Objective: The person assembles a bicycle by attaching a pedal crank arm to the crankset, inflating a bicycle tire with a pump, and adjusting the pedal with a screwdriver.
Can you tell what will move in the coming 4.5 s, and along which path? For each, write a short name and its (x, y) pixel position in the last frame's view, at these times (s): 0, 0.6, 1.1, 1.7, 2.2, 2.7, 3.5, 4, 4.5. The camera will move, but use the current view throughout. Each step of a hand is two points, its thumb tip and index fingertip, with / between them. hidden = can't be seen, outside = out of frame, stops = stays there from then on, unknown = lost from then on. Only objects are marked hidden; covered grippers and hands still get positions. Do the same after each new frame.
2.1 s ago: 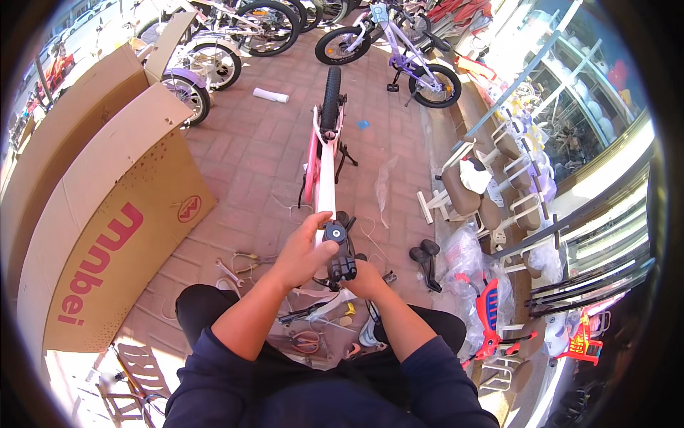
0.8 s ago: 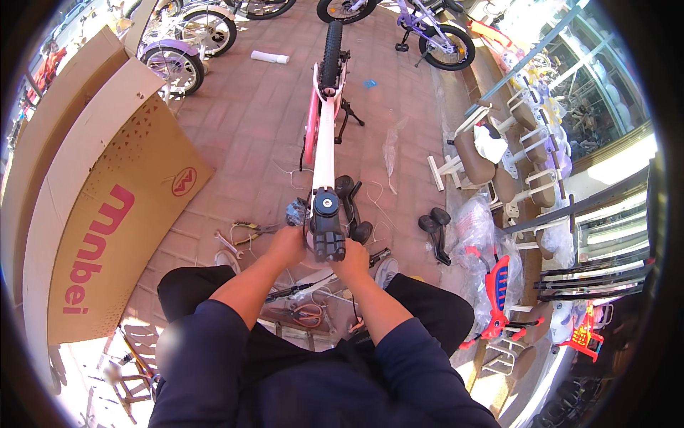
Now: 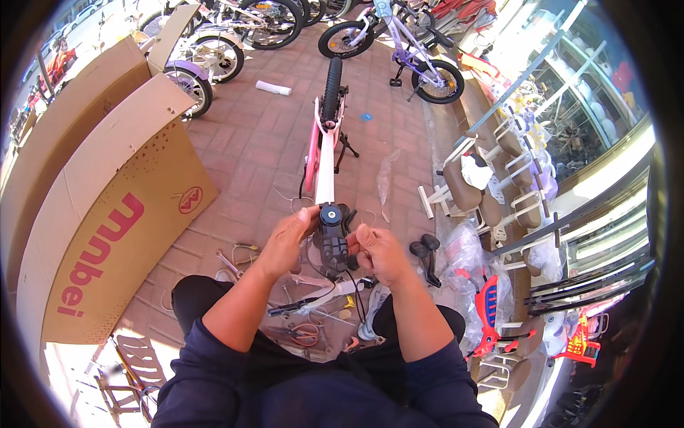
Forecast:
pink children's bicycle frame with rear wheel: (325, 163) (328, 166) (329, 167) (328, 163) (329, 163) (338, 159) (353, 173) (342, 160) (347, 161)
left hand: (304, 209)/(325, 202) (315, 217)/(320, 199) (317, 268)/(310, 254) (313, 267)/(312, 253) (302, 266)/(297, 253) (334, 213)/(338, 199) (314, 196)/(314, 201) (317, 202)/(331, 214) (318, 203)/(333, 212)
right hand: (356, 229)/(344, 243) (330, 229)/(319, 243) (332, 229)/(320, 241) (331, 227)/(322, 239) (331, 227)/(323, 240) (385, 232)/(369, 239) (347, 218)/(351, 212) (367, 208)/(368, 203) (359, 211)/(361, 205)

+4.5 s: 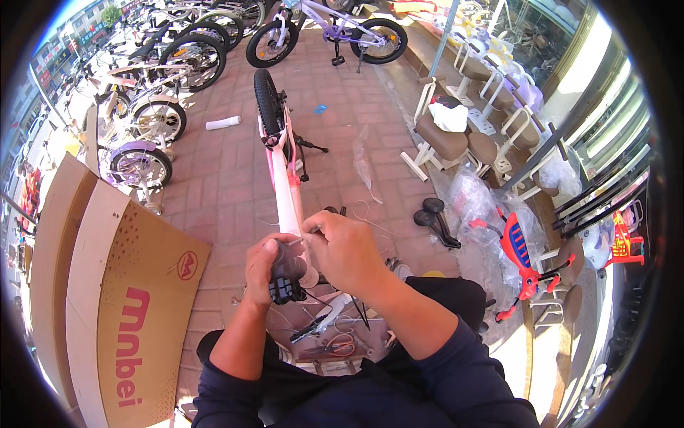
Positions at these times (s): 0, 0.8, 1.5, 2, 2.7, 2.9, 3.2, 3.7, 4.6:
pink children's bicycle frame with rear wheel: (283, 184) (269, 181) (268, 181) (274, 184) (265, 183) (265, 183) (265, 181) (273, 179) (291, 203)
silver L-shaped hex key: (300, 239) (299, 242) (316, 232) (303, 210) (323, 252) (328, 255) (383, 233) hidden hidden
left hand: (270, 241)/(294, 239) (286, 238)/(306, 242) (296, 235)/(312, 236) (283, 239)/(305, 241) (293, 237)/(310, 240) (294, 236)/(312, 239) (296, 235)/(308, 235) (273, 259)/(291, 259) (234, 209)/(248, 208)
right hand: (310, 234)/(309, 227) (313, 255)/(306, 244) (320, 223)/(316, 223) (297, 204)/(297, 205) (319, 271)/(327, 279) (322, 253)/(322, 258) (372, 237)/(373, 239) (378, 316)/(380, 317) (453, 297)/(451, 297)

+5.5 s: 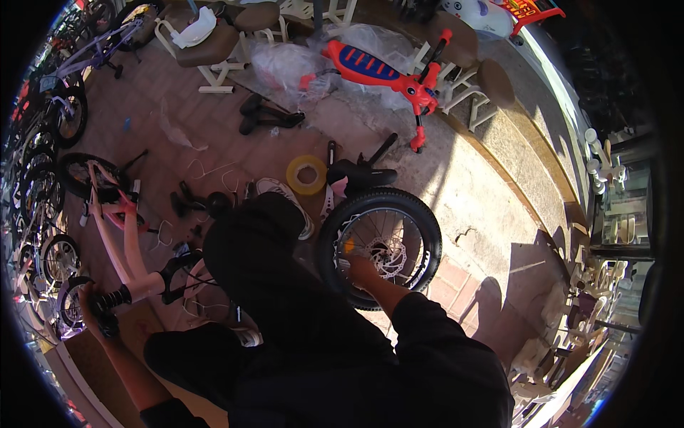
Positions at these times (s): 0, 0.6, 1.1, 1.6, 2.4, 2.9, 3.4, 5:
pink children's bicycle frame with rear wheel: (115, 238) (118, 239) (115, 241) (95, 257) (41, 250) (92, 265) (99, 254) (99, 263)
loose bicycle wheel with black knobby tire: (378, 248) (383, 247) (432, 239) (302, 78) hidden (135, 325) (180, 295) (172, 311)
left hand: (78, 292)/(88, 280) (81, 295)/(91, 285) (88, 287)/(98, 279) (93, 303)/(100, 285) (150, 283)/(136, 267) (170, 272)/(166, 246) (204, 267)/(195, 241) (323, 386)/(324, 386)
right hand: (344, 270)/(344, 258) (333, 277)/(349, 265) (459, 228)/(437, 239) unknown

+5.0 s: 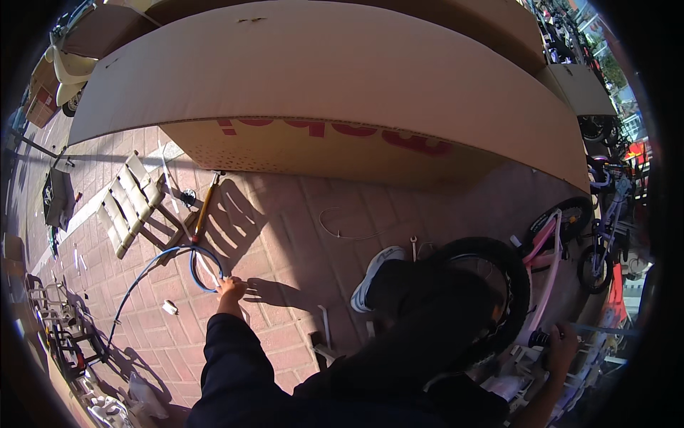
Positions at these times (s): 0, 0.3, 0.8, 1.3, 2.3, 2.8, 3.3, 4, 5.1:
pink children's bicycle frame with rear wheel: (547, 262) (548, 264) (547, 270) (551, 278) (564, 292) stops
yellow tire inflator wand with blue hose: (205, 208) (228, 217) (280, 273) (297, 234) (404, 222) (402, 218) (400, 214) (419, 223) (435, 260)
left hand: (241, 286)/(238, 282) (275, 279)/(273, 274) (288, 300)/(276, 297) (304, 252)/(303, 249) (422, 238)/(422, 238) (417, 231)/(418, 229) (417, 230)/(415, 224) (448, 230)/(445, 229) (435, 264)/(429, 259)
right hand: (553, 329)/(557, 324) (555, 330)/(559, 326) (553, 333)/(556, 328) (544, 331)/(555, 326) (544, 327)/(556, 322) (533, 363)/(554, 361) (562, 349)/(581, 346) (481, 318)/(511, 311) (495, 289)/(495, 291)

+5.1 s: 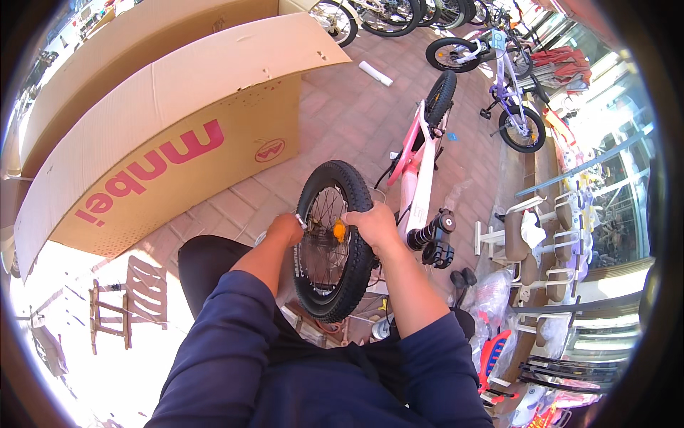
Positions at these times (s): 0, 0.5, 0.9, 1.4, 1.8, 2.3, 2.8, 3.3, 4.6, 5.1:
loose bicycle wheel with black knobby tire: (333, 240) (399, 174) (420, 196) (396, 193) (398, 189) stops
yellow tire inflator wand with blue hose: (294, 225) (251, 154) (239, 217) (224, 258) (241, 263) (227, 269) (221, 263) (218, 271) (216, 268) (224, 267)
left hand: (297, 228)/(293, 227) (259, 158)/(251, 159) (289, 165)/(286, 169) (268, 217)/(271, 184) (272, 220)/(273, 187) (269, 239)/(267, 204) (268, 224)/(269, 167) (274, 225)/(273, 168) (266, 228)/(268, 169) (264, 227)/(263, 176)
right hand: (345, 218)/(355, 218) (448, 211)/(459, 190) (503, 259)/(496, 243) (486, 275)/(477, 247) (481, 273)/(477, 257) (424, 242)/(442, 226) (367, 233)/(377, 223) (318, 180)/(321, 181) (318, 174)/(319, 185) (310, 182)/(308, 174)

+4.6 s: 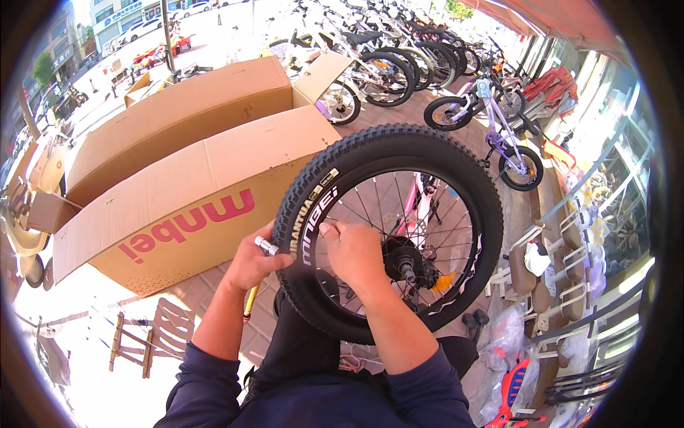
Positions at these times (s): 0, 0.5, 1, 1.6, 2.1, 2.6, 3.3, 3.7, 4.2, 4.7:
yellow tire inflator wand with blue hose: (253, 289) (260, 286) (260, 285) (253, 289) (274, 258) (315, 241) (309, 244) (292, 332) (278, 297) (269, 283)
left hand: (291, 261)/(293, 222) (290, 259)/(290, 227) (292, 258)/(291, 225) (291, 259)/(291, 225) (285, 263)/(280, 244) (313, 237)/(321, 218) (317, 246)/(319, 224) (323, 286)/(323, 293) (306, 241)/(310, 240) (290, 239)/(297, 246)
right hand: (327, 224)/(329, 234) (321, 230)/(320, 225) (336, 237)/(337, 223) (377, 245)/(380, 245) (374, 240)/(376, 243) (366, 241)/(369, 241) (362, 241)/(366, 241) (362, 242)/(367, 242) (364, 244)/(369, 243) (373, 234)/(377, 239)

